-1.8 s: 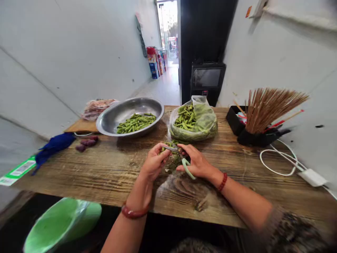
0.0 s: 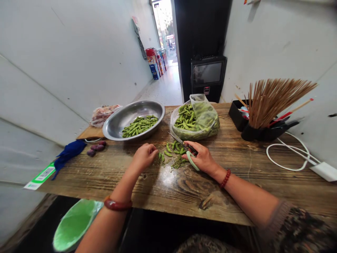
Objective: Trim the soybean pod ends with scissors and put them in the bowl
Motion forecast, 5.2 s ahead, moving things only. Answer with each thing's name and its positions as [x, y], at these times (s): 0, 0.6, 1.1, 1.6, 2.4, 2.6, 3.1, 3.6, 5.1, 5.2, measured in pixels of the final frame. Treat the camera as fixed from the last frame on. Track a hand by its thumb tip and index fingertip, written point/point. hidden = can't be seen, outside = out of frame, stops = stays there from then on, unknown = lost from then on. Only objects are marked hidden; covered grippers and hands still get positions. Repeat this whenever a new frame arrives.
green-handled scissors: [186, 148] [185, 147] [184, 149] [181, 153] [182, 154] [182, 154] [182, 152] [182, 151] [185, 149] [184, 149]
green soybean pod: [160, 156] [164, 144] [168, 146] [167, 149] [169, 150] [169, 150] [169, 150] [166, 148] hidden hidden
left hand: [158, 151]/[156, 154] [167, 147]/[167, 143] [171, 147]/[169, 146] [172, 148]/[174, 145] [176, 151]/[175, 151] [176, 151]/[176, 152] [175, 151]/[174, 150] [168, 148]/[167, 145] [166, 149]/[165, 149] [167, 154]/[168, 151]
right hand: [183, 157]/[184, 143] [183, 156]/[184, 143] [183, 158]/[183, 144] [182, 162]/[180, 147] [181, 165]/[180, 147] [181, 165]/[179, 147] [182, 162]/[180, 148] [181, 165]/[180, 146] [183, 157]/[183, 143] [183, 157]/[183, 143]

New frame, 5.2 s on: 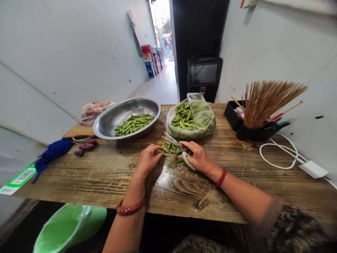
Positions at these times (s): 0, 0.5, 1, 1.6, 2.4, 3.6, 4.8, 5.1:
left hand: [163, 154]/[164, 151] [163, 147]/[164, 148] [167, 148]/[169, 149] [169, 151]/[171, 151] [162, 146]/[161, 145] [166, 151]/[167, 148] [158, 160]/[161, 157] [157, 156]/[158, 156]
right hand: [180, 157]/[179, 143] [180, 158]/[179, 143] [178, 164]/[177, 144] [178, 164]/[176, 147] [180, 159]/[180, 142] [178, 164]/[175, 148] [179, 159]/[179, 145] [179, 160]/[178, 145]

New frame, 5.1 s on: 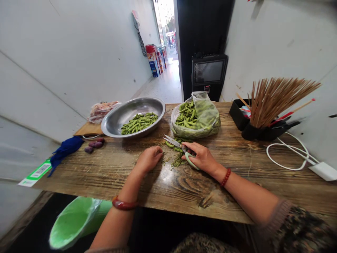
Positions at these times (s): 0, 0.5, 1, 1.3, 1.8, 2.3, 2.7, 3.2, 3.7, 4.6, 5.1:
green soybean pod: [162, 153] [163, 144] [162, 148] [164, 148] [165, 149] [163, 149] [164, 145] [165, 147] [157, 150] hidden hidden
left hand: [161, 155]/[163, 155] [168, 146]/[170, 140] [170, 147]/[168, 146] [171, 149]/[171, 147] [174, 150]/[173, 149] [172, 149]/[170, 149] [166, 146]/[165, 145] [172, 148]/[169, 149] [160, 141]/[159, 145] [174, 150]/[174, 152] [172, 142]/[172, 141]
right hand: [183, 158]/[182, 144] [184, 155]/[184, 141] [183, 160]/[181, 144] [182, 163]/[180, 145] [181, 163]/[179, 146] [183, 161]/[180, 146] [181, 163]/[181, 143] [181, 163]/[179, 145] [183, 157]/[183, 141] [185, 153]/[186, 137] [183, 156]/[184, 139]

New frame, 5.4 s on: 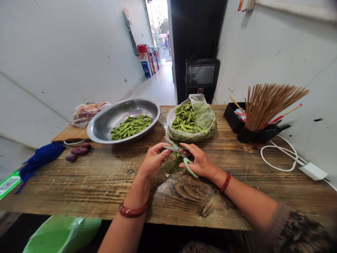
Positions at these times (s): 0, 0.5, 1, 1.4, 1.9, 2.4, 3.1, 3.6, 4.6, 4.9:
green soybean pod: [166, 149] [166, 150] [165, 150] [166, 147] [167, 150] [165, 149] [165, 149] [149, 152] hidden hidden
left hand: [173, 151]/[171, 149] [173, 151]/[172, 149] [173, 151]/[173, 149] [167, 146]/[165, 146] [172, 151]/[172, 148] [171, 150]/[171, 148] [171, 151]/[170, 150] [152, 140]/[152, 146] [168, 148]/[168, 145] [168, 148]/[168, 146]

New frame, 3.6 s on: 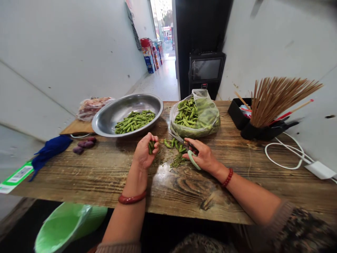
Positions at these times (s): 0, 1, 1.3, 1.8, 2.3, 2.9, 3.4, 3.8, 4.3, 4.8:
left hand: [154, 134]/[154, 140] [170, 143]/[170, 139] [170, 142]/[170, 141] [175, 146]/[173, 144] [176, 147]/[174, 146] [173, 145]/[170, 147] [165, 138]/[164, 140] [168, 140]/[167, 142] [168, 140]/[167, 142] [166, 137]/[165, 141]

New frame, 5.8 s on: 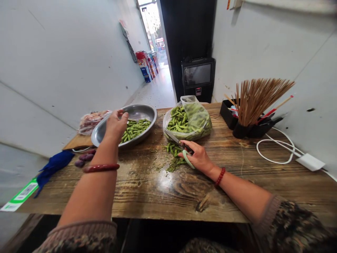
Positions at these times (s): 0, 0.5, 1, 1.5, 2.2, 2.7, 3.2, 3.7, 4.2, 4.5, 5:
small pile of soybean pods: [174, 150] [174, 150] [174, 150] [171, 148] [162, 157] [163, 153] [155, 156] stops
left hand: [129, 115]/[128, 114] [137, 137]/[140, 135] [131, 135]/[135, 133] [188, 158]/[191, 154] [150, 151]/[153, 149] [174, 148]/[177, 144] [163, 146]/[166, 145] [159, 143]/[161, 144] [167, 150]/[168, 147] [167, 149]/[170, 146] [170, 149]/[172, 148]
right hand: [180, 154]/[180, 142] [180, 155]/[180, 142] [180, 155]/[180, 143] [184, 149]/[185, 138] [181, 152]/[183, 140] [182, 151]/[183, 140] [181, 153]/[181, 141] [181, 155]/[181, 142] [178, 161]/[176, 143] stops

